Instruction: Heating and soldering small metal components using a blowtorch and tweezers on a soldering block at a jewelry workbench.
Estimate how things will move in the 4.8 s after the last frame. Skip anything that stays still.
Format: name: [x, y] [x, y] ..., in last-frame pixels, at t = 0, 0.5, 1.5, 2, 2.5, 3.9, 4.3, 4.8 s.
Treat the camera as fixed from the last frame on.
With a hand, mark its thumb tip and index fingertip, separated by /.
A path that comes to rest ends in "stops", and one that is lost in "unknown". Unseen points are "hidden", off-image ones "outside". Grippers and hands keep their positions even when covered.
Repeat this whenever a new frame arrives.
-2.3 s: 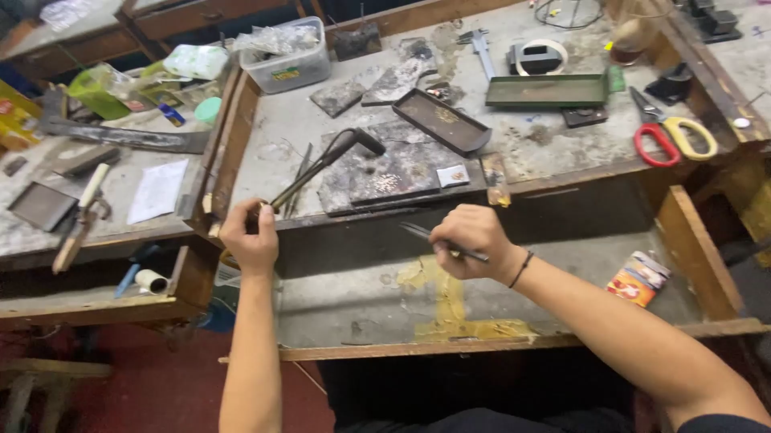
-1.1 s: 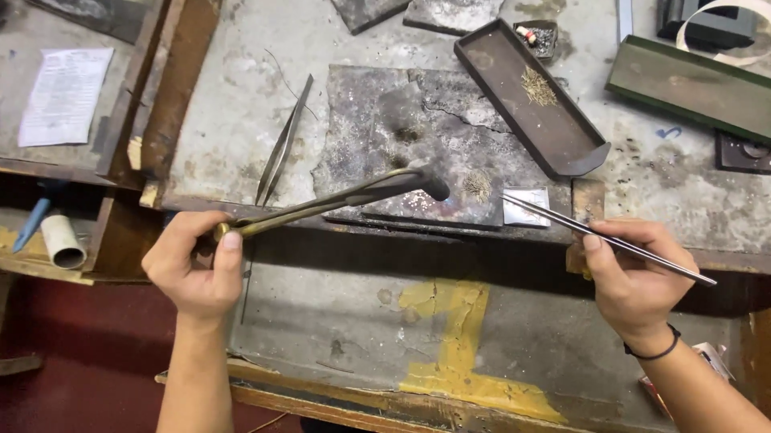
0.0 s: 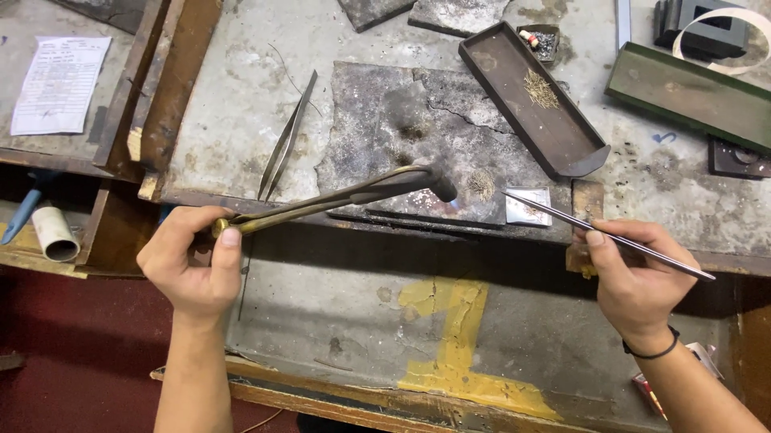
brass blowtorch with black nozzle: [335, 201] [329, 184] [341, 192] [339, 192] [341, 192] [328, 182] stops
long steel tweezers: [607, 235] [562, 244] [538, 255] [536, 253] [538, 255] [678, 271] [662, 271] [657, 269]
left hand: [229, 228]/[228, 217] [235, 218]/[231, 209] [248, 220]/[244, 212] [247, 222]/[242, 212] [249, 221]/[244, 214] [227, 222]/[226, 211] stops
right hand: [593, 227]/[599, 224] [544, 239]/[551, 233] [527, 250]/[532, 250] [526, 252]/[532, 252] [528, 252]/[532, 252] [637, 256]/[634, 250] [632, 262]/[625, 259] [631, 258]/[622, 249]

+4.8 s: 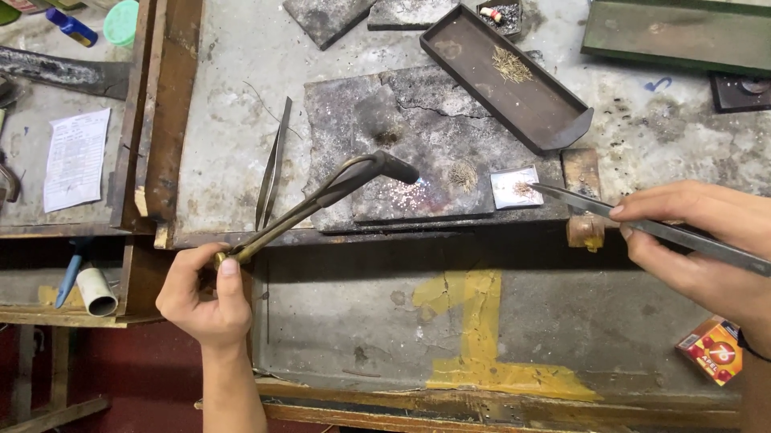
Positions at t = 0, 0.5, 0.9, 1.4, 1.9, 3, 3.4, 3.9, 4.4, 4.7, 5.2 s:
long steel tweezers: [657, 229] [664, 212] [578, 240] [575, 239] [574, 239] [573, 244] [571, 245] [572, 245] [569, 231] [591, 235] [568, 235]
right hand: [628, 221]/[615, 214] [637, 208]/[643, 194] [550, 234]/[564, 228] [550, 229]/[561, 226] [550, 230]/[560, 221] [546, 238]/[558, 232] [546, 237]/[557, 230] [544, 238]/[553, 233] [545, 223]/[555, 214] [561, 225]/[573, 218] [538, 233]/[548, 223]

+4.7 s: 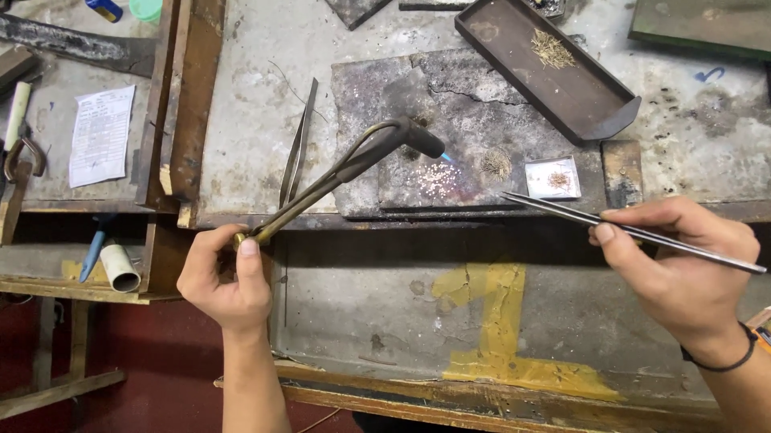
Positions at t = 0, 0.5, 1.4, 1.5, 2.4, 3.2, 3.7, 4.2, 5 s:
brass blowtorch with black nozzle: [330, 179] [336, 183] [352, 185] [352, 185] [353, 184] [333, 175] [340, 180] stops
long steel tweezers: [632, 232] [609, 231] [563, 232] [563, 232] [557, 229] [691, 214] [695, 229] [662, 231] [580, 226]
left hand: [245, 241]/[244, 232] [252, 240]/[249, 231] [264, 237]/[260, 227] [265, 237]/[260, 227] [265, 238]/[260, 228] [250, 238]/[249, 231] stops
right hand: [600, 220]/[614, 214] [576, 227]/[587, 218] [545, 231]/[555, 224] [543, 232]/[554, 222] [540, 230]/[549, 222] [673, 219]/[681, 210] [664, 229]/[660, 214] [618, 221]/[636, 208] [554, 223]/[565, 213]

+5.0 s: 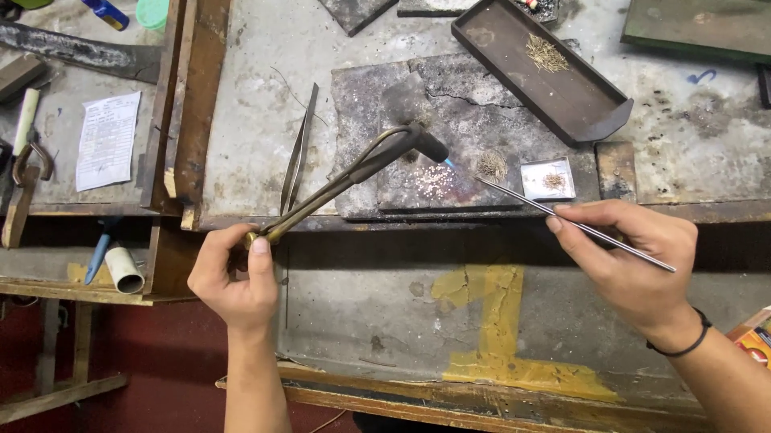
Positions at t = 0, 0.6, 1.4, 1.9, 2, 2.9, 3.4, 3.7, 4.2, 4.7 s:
brass blowtorch with black nozzle: [342, 182] [349, 181] [346, 180] [348, 183] [348, 183] [319, 178] [321, 179] [324, 178] [329, 179] [333, 180]
long steel tweezers: [576, 224] [555, 232] [550, 229] [548, 230] [547, 230] [700, 235] [692, 235] [666, 221] [617, 225] [611, 226]
left hand: [257, 238]/[255, 231] [263, 237]/[260, 228] [261, 237]/[257, 228] [262, 237]/[260, 228] [264, 238]/[259, 229] [240, 246]/[239, 235] [244, 245]/[242, 234] [244, 244]/[243, 233] [249, 241]/[250, 229] [253, 239]/[253, 230]
right hand: [550, 221]/[561, 211] [537, 233]/[546, 223] [535, 231]/[541, 223] [535, 231]/[541, 224] [534, 231]/[541, 224] [666, 234]/[665, 218] [660, 235]/[653, 213] [631, 214]/[648, 196] [592, 220]/[607, 214] [585, 219]/[599, 215]

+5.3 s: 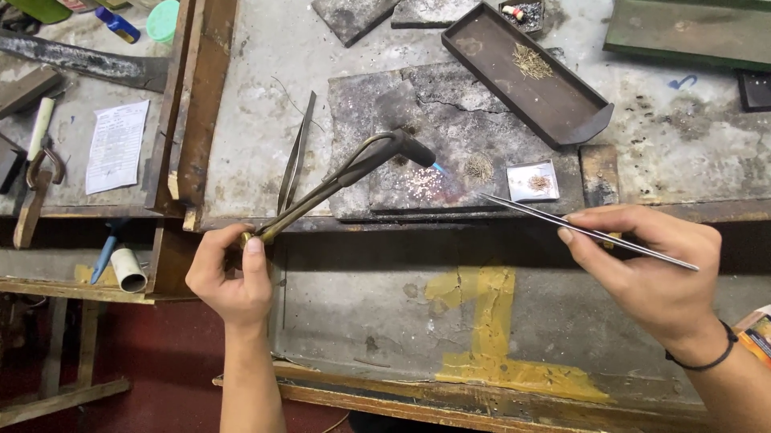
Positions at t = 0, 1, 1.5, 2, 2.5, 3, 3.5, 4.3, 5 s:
brass blowtorch with black nozzle: [330, 184] [343, 183] [346, 183] [347, 184] [339, 182] [329, 182] [320, 180] [305, 170] [305, 169]
long steel tweezers: [590, 232] [541, 231] [535, 232] [532, 230] [533, 230] [651, 232] [667, 232] [536, 222] [518, 211]
left hand: [251, 240]/[249, 229] [258, 237]/[254, 228] [261, 236]/[258, 228] [261, 236]/[258, 228] [253, 239]/[252, 230] [252, 236]/[252, 230] [248, 239]/[248, 230] [231, 236]/[234, 229] [232, 236]/[234, 228]
right hand: [565, 229]/[576, 224] [526, 233]/[538, 225] [520, 232]/[531, 226] [522, 232]/[530, 226] [521, 232]/[529, 226] [625, 238]/[627, 223] [640, 232]/[664, 218] [515, 215]/[527, 212] [498, 209]/[510, 204]

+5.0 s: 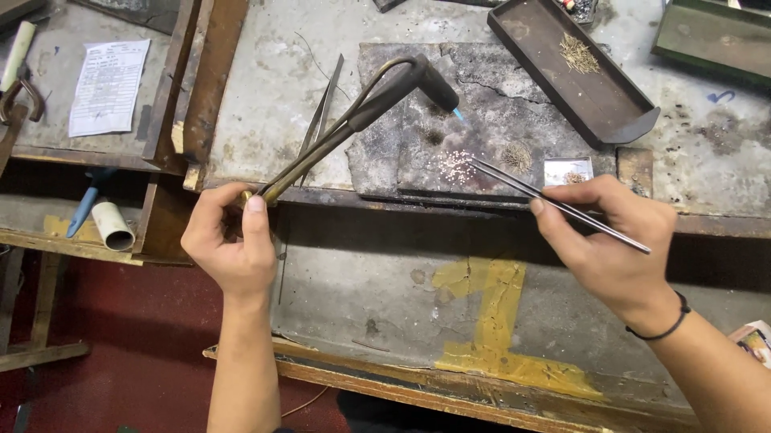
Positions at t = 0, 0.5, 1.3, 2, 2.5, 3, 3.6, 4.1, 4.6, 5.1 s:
brass blowtorch with black nozzle: [337, 135] [341, 137] [343, 138] [342, 138] [342, 139] [344, 140] [345, 143] [351, 145] stops
long steel tweezers: [559, 204] [562, 202] [611, 227] [560, 202] [596, 224] [596, 225] [609, 226] [722, 197] [682, 193] [644, 211]
right hand: [538, 200]/[551, 197] [541, 195]/[554, 194] [587, 217]/[603, 212] [542, 196]/[555, 195] [575, 215]/[589, 212] [576, 218]/[590, 212] [583, 220]/[598, 209] [700, 187]/[710, 184] [662, 190]/[668, 182] [627, 206]/[629, 201]

